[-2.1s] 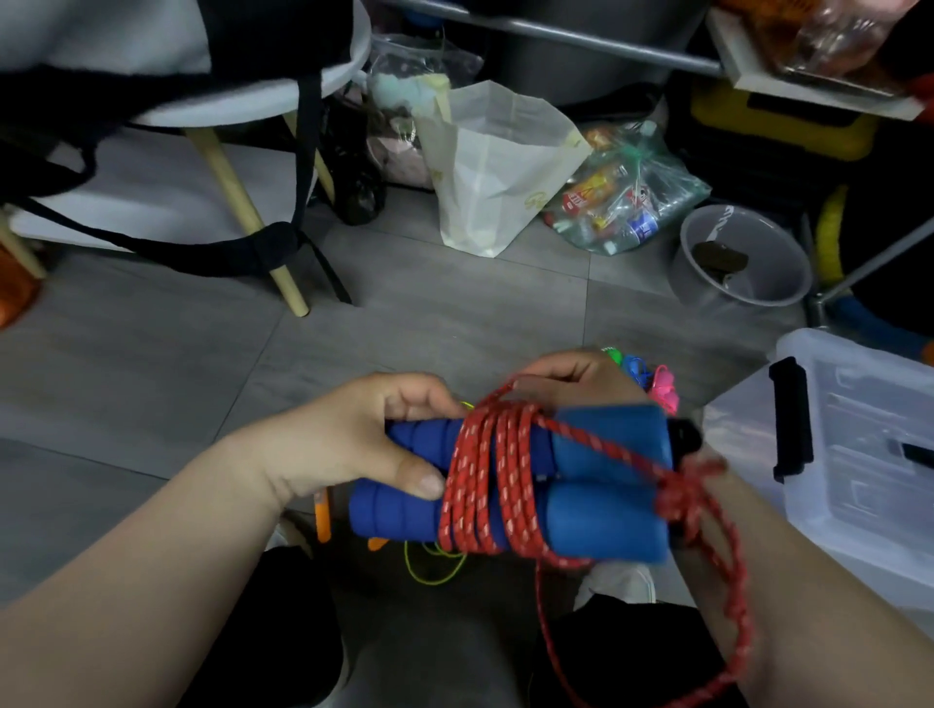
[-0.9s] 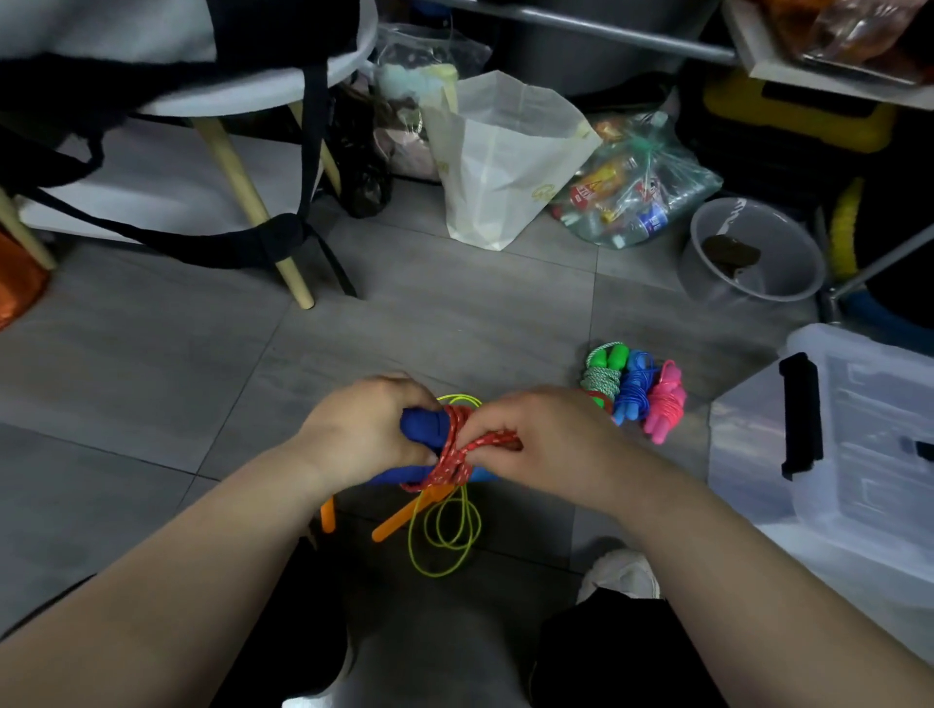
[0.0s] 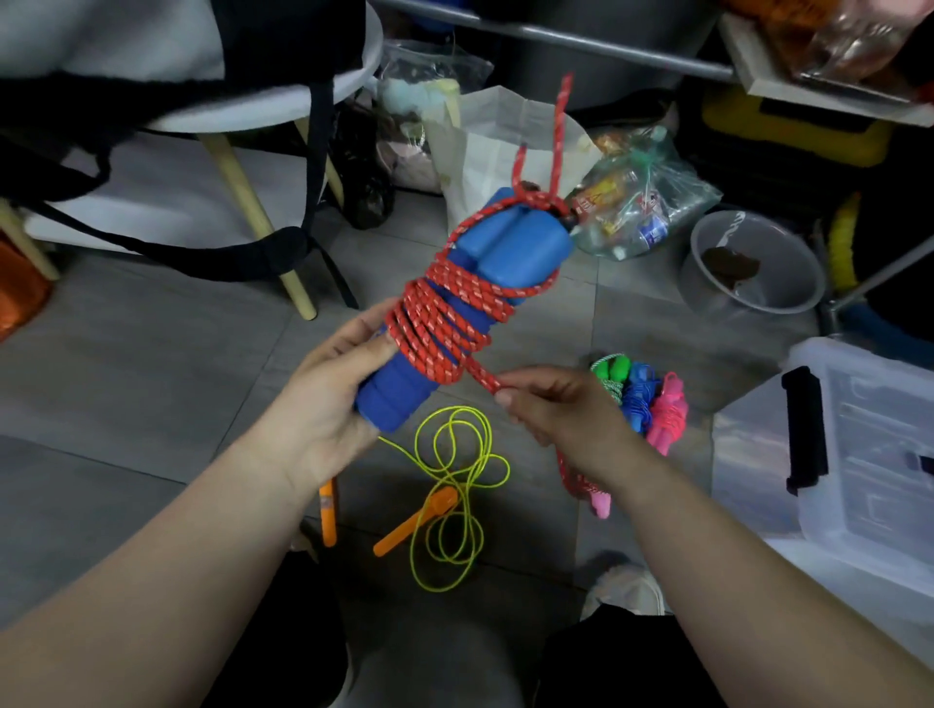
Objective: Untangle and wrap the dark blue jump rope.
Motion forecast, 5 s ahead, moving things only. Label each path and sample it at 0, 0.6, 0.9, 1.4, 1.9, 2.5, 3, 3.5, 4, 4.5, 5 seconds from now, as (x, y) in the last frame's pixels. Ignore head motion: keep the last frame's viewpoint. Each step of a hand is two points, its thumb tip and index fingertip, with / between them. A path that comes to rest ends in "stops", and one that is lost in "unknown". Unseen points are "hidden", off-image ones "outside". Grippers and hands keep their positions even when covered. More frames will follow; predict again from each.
dark blue jump rope with red cord: (455, 309) (433, 345) (472, 381) (490, 394) (508, 396) (497, 390) (487, 394) (480, 389) (491, 396) (478, 401) (478, 403)
left hand: (420, 346)/(433, 305) (397, 349)/(389, 303) (440, 386)/(456, 330) (502, 413)/(465, 359) (509, 403)/(503, 362) (482, 353)/(468, 337) (475, 349)/(471, 340) (474, 353)/(468, 339) (493, 371)/(485, 346) (466, 353)/(462, 340) (479, 364)/(472, 344)
right hand: (495, 395)/(477, 374) (460, 427)/(440, 409) (491, 387)/(498, 384) (492, 382)/(510, 363) (502, 368)/(495, 358) (513, 353)/(512, 315) (498, 362)/(486, 339) (488, 378)/(494, 368) (496, 380)/(510, 373) (493, 386)/(485, 364) (488, 373)/(491, 377)

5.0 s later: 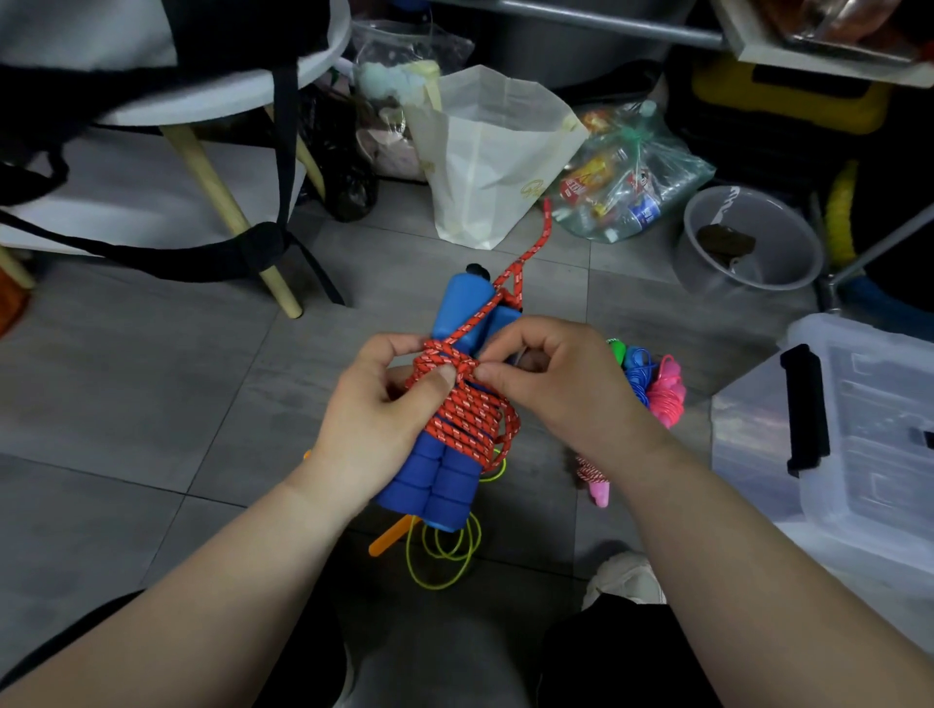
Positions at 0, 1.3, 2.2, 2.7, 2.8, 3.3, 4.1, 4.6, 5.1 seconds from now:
dark blue jump rope with red cord: (455, 401) (463, 406) (455, 370) (468, 382) (469, 387) (460, 385) (460, 372) (447, 372) (439, 355)
left hand: (455, 359)/(444, 338) (470, 373)/(460, 344) (466, 368)/(449, 321) (474, 372)/(453, 332) (472, 379)/(462, 337) (452, 364)/(436, 339) (437, 341)/(432, 316) (424, 338)/(421, 318) (431, 339)/(419, 306)
right hand: (465, 368)/(467, 372) (473, 381)/(491, 374) (462, 331)/(455, 369) (499, 319)/(507, 333) (462, 344)/(466, 345) (539, 294)/(535, 297) (571, 293)/(574, 300) (541, 299)/(534, 308) (468, 354)/(467, 344)

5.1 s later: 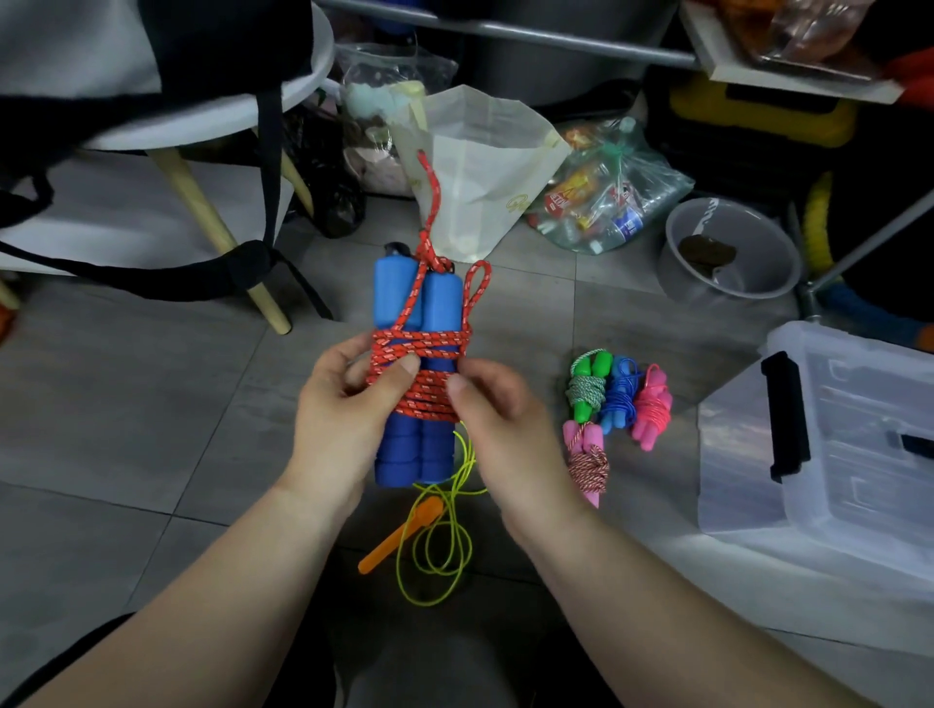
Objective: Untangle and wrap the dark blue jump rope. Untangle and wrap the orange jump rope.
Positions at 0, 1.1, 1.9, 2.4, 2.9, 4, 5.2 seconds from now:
dark blue jump rope with red cord: (419, 371) (635, 478) (607, 477) stops
orange jump rope with yellow-green cord: (420, 521) (420, 521) (420, 521) (420, 521) (407, 491) (438, 531) (412, 459)
left hand: (410, 355)/(399, 323) (577, 471)/(566, 449) unknown
right hand: (446, 370)/(445, 360) (634, 502)/(631, 492) (643, 486)/(635, 484) (450, 492)/(452, 500) (415, 511)/(434, 508) (396, 440)/(382, 440) (496, 367)/(492, 372)

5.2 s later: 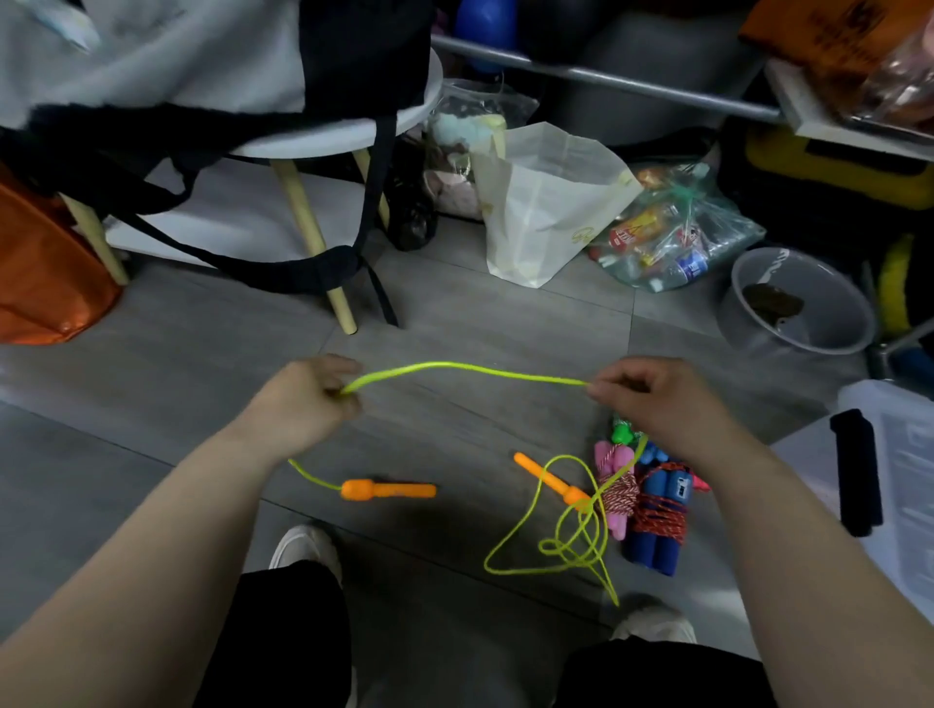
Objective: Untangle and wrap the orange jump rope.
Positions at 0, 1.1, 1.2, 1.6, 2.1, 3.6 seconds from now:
orange jump rope with yellow-green cord: (489, 460) (481, 470) (466, 471) (482, 486) (461, 460) (466, 472)
left hand: (363, 391)/(365, 362) (455, 391)/(427, 440) (382, 369)/(379, 403) (505, 438)/(507, 423) (375, 392)/(376, 311) (448, 384)/(439, 322)
right hand: (579, 383)/(578, 387) (517, 413)/(511, 410) (558, 397)/(552, 398) (484, 424)/(477, 428) (568, 387)/(561, 386) (526, 397)/(520, 400)

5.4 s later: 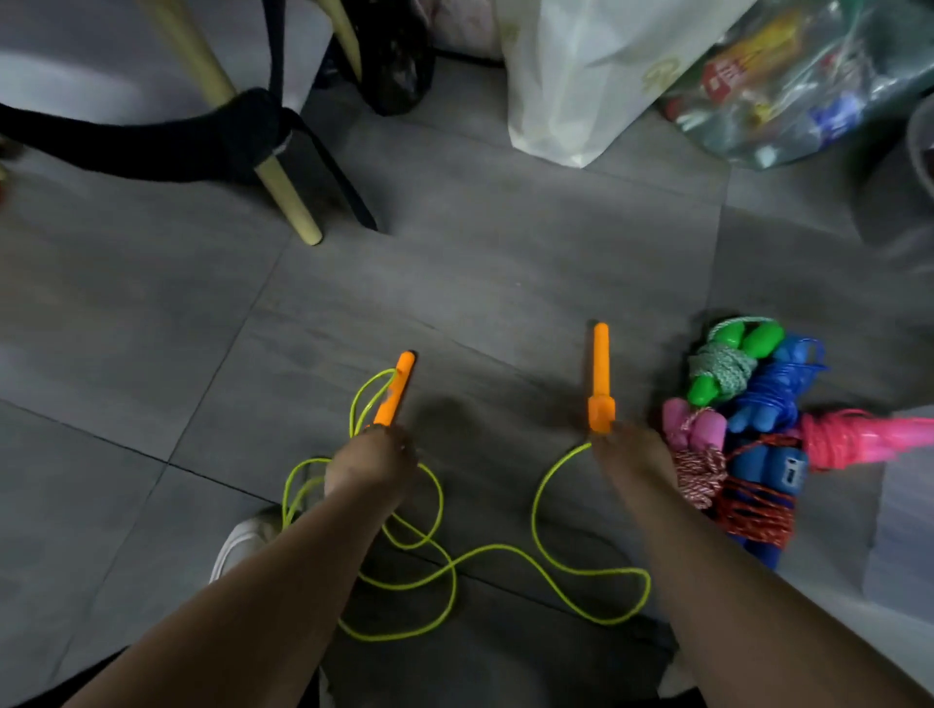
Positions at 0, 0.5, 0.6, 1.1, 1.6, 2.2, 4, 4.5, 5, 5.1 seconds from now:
orange jump rope with yellow-green cord: (460, 504) (444, 490) (443, 469) hidden hidden hidden hidden outside (690, 678) (689, 697)
left hand: (405, 441)/(402, 436) (388, 425)/(369, 418) (402, 403)/(400, 398) unknown
right hand: (596, 428)/(604, 431) (563, 394)/(576, 394) (550, 377)/(558, 378) unknown

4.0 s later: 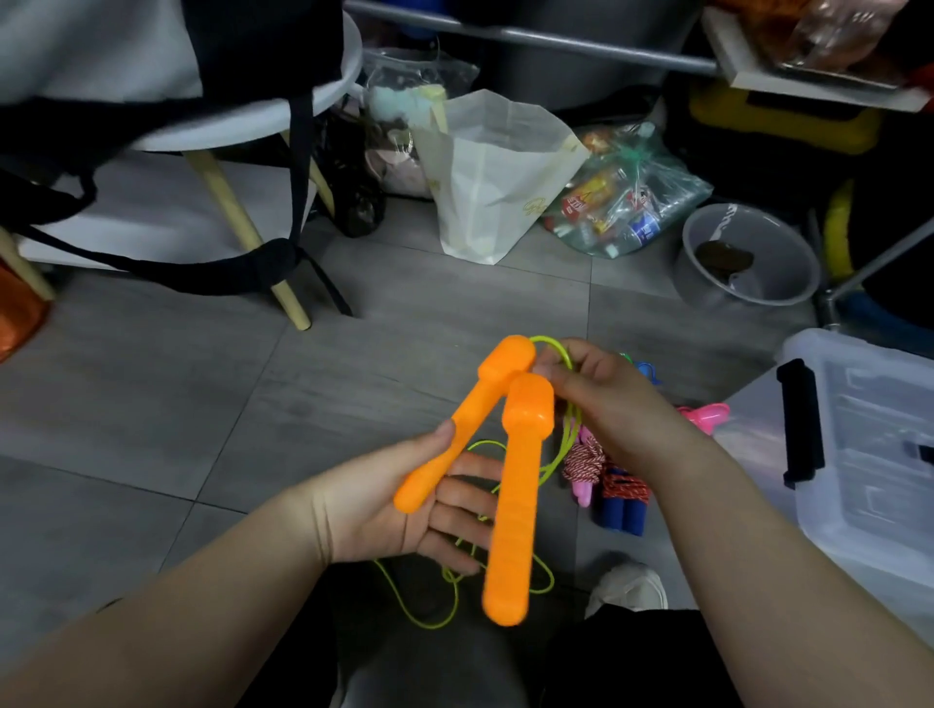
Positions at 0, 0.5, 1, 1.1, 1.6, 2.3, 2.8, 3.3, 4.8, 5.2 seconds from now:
orange jump rope with yellow-green cord: (499, 453) (465, 430) (473, 424) (472, 427) (469, 381) (440, 450) (497, 555) (402, 336) (434, 373) (297, 293)
left hand: (497, 486)/(533, 489) (502, 449)/(502, 453) (476, 465)/(498, 468) (473, 465)/(496, 477) (460, 420)/(491, 421) (419, 466)/(424, 454) (437, 579)/(467, 547) (409, 381)/(383, 371) (438, 406)/(420, 384) (295, 309)/(284, 314)
right hand: (516, 366)/(521, 373) (533, 342)/(540, 335) (497, 363)/(492, 384) (497, 359)/(495, 386) (498, 358)/(473, 378) (431, 472)/(433, 452) (454, 461)/(456, 461) (442, 436)/(425, 435) (465, 419)/(452, 455) (581, 414)/(574, 400)

